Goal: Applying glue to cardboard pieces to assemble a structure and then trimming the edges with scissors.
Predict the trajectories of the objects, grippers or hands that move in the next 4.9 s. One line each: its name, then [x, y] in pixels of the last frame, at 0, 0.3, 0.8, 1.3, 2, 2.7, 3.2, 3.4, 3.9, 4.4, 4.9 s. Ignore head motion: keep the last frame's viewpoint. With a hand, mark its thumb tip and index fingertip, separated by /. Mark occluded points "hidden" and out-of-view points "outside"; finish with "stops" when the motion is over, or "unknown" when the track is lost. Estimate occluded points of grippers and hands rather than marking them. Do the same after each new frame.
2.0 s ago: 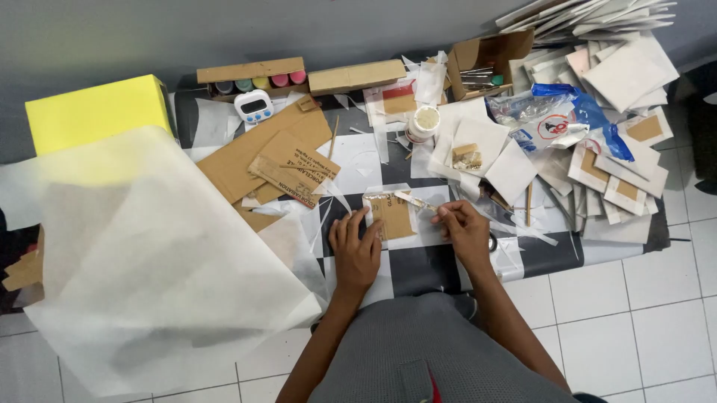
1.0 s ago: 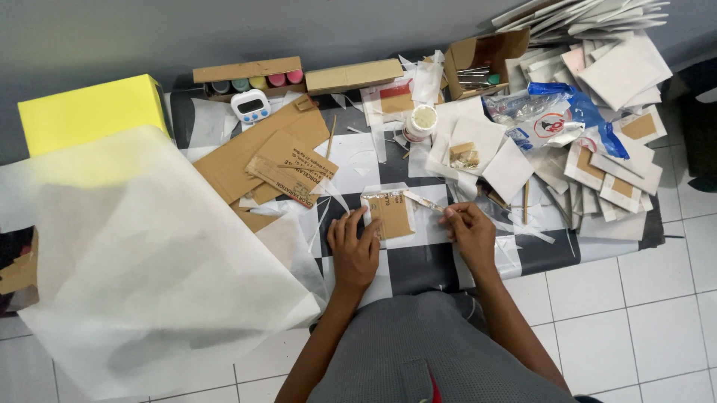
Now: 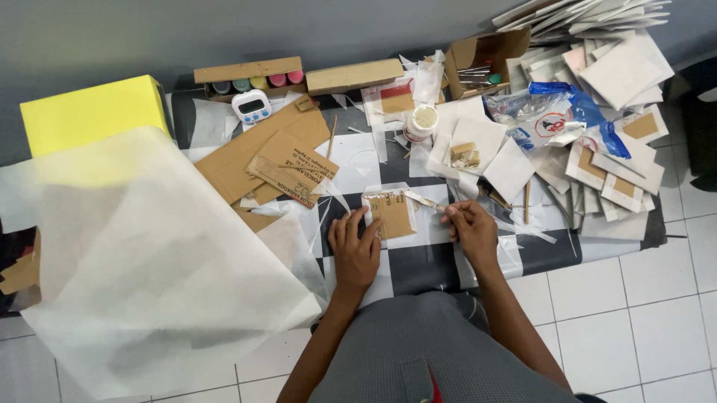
metal glue spatula: [432, 204] [420, 202] [411, 203] [414, 203] [409, 201] [395, 201] [416, 203] [408, 201] [414, 203] stops
right hand: [449, 207]/[447, 208] [439, 205]/[438, 205] [428, 203]/[427, 204] [432, 205]/[431, 207] [429, 205]/[428, 207] [411, 204]/[411, 206] [435, 206]/[433, 207] [426, 205]/[424, 208] [431, 206]/[430, 209] stops

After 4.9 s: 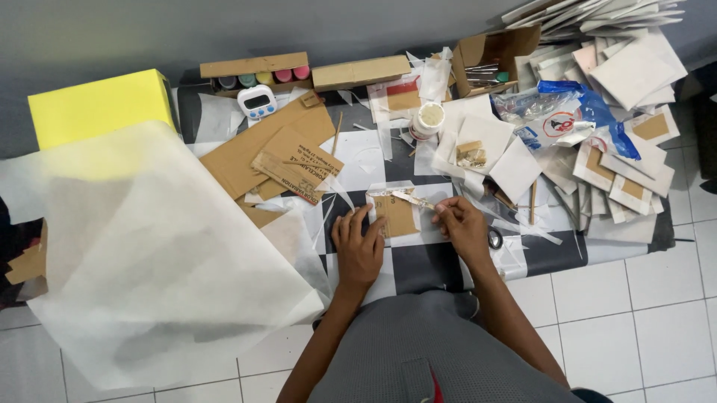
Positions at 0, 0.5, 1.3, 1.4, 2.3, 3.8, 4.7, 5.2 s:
metal glue spatula: [420, 201] [464, 119] [452, 105] [456, 103] [421, 200] [424, 195] [434, 195] [431, 193]
right hand: [439, 206]/[437, 207] [478, 112]/[480, 114] [459, 97]/[461, 92] [466, 94]/[471, 88] [436, 207]/[435, 202] [442, 194]/[443, 194] [453, 195]/[452, 195] [450, 194]/[450, 194]

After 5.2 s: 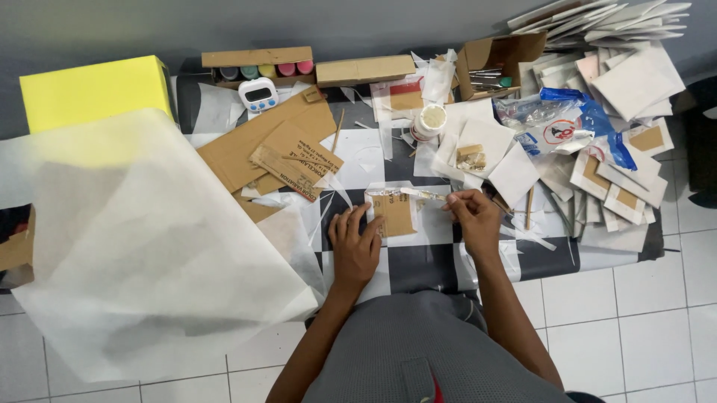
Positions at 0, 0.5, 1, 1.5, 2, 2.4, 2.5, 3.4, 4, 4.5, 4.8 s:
metal glue spatula: [429, 195] [405, 197] [397, 195] [430, 197] [473, 163] [450, 118] stops
left hand: [374, 230]/[383, 219] [375, 230]/[383, 219] [375, 231]/[383, 219] [374, 229]/[383, 218] [377, 229]/[378, 223] [375, 230]/[378, 228] [375, 230]/[379, 229] [385, 211]/[384, 183] [386, 208]/[385, 196] stops
right hand: [448, 196]/[448, 196] [425, 198]/[424, 199] [416, 196]/[417, 198] [450, 198]/[449, 198] [493, 164]/[492, 166] [464, 117]/[463, 116] [453, 113]/[447, 111] [401, 214]/[394, 191] [398, 214]/[395, 199] stops

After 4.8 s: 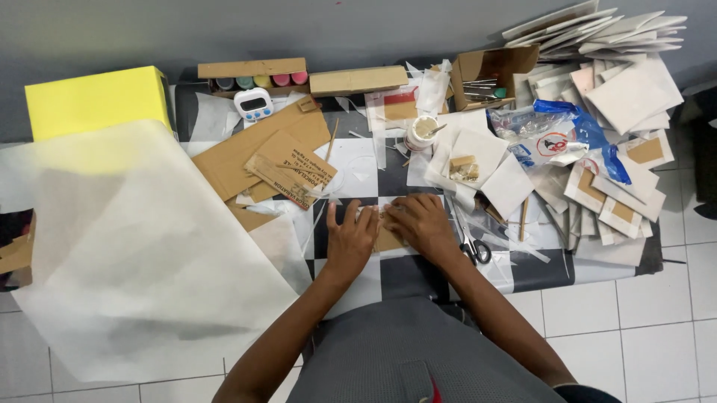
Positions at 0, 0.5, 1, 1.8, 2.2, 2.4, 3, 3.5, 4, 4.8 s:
small cardboard square with white paper border: [384, 231] [384, 231] [385, 233] [381, 234] [383, 233] [382, 232] [381, 233] [381, 233] [385, 234] [385, 214]
left hand: [379, 221]/[376, 210] [376, 221]/[379, 212] [377, 224]/[378, 213] [376, 233]/[378, 222] [377, 230]/[379, 221] [378, 231]/[380, 220] [385, 234]/[380, 222] stops

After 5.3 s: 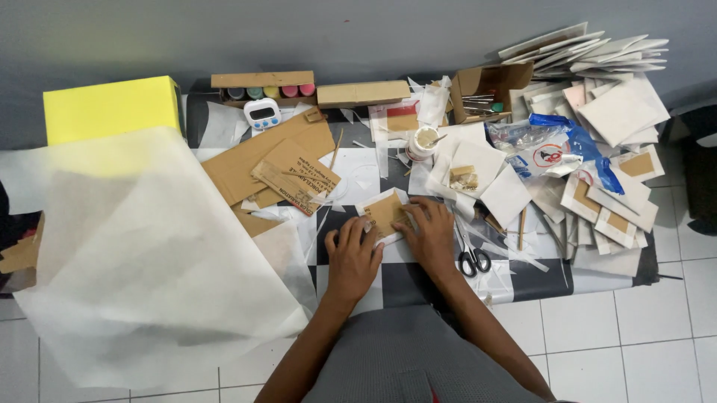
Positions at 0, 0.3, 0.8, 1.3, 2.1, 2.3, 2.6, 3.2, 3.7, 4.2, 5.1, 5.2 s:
small cardboard square with white paper border: [387, 216] [388, 217] [389, 217] [386, 224] stops
metal glue spatula: [438, 139] [438, 139] [438, 139] [438, 139] [439, 139] [436, 141] [432, 140] [429, 138] [430, 139] [479, 156] [386, 230] [384, 229]
left hand: [383, 242]/[376, 229] [371, 238]/[374, 230] [369, 247]/[370, 235] [372, 254]/[370, 242] [400, 171]/[402, 154] [403, 166]/[401, 149] [378, 156]/[381, 146] [361, 234]/[365, 226] [360, 240]/[364, 233] [362, 245]/[367, 237] stops
right hand: [394, 223]/[403, 208] [408, 209]/[413, 198] [405, 238]/[408, 232] [409, 235]/[408, 231] [438, 144]/[441, 131] [437, 143]/[439, 138] [433, 139]/[435, 136] [430, 134]/[431, 133] [429, 140]/[432, 136] [499, 156]/[496, 151] [396, 241]/[397, 240] [392, 239]/[393, 240]

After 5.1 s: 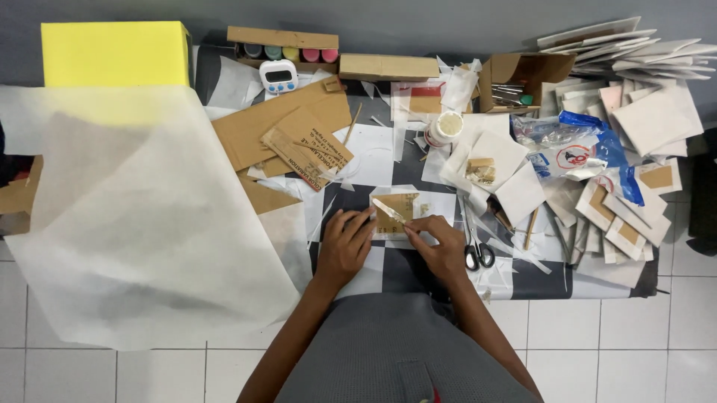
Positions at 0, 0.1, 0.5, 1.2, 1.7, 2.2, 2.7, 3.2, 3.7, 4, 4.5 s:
metal glue spatula: [395, 216] [394, 215] [396, 214] [405, 213] [411, 212] [409, 207] [414, 205] [411, 205] [409, 203] [415, 206] [416, 204]
right hand: [406, 228]/[407, 228] [403, 226]/[404, 227] [405, 226]/[407, 226] [414, 223]/[414, 223] [421, 223]/[423, 224] [422, 215]/[423, 217] [432, 208]/[431, 209] [430, 209]/[429, 210] [427, 209]/[424, 209] [431, 210]/[431, 210] [433, 209]/[431, 208]

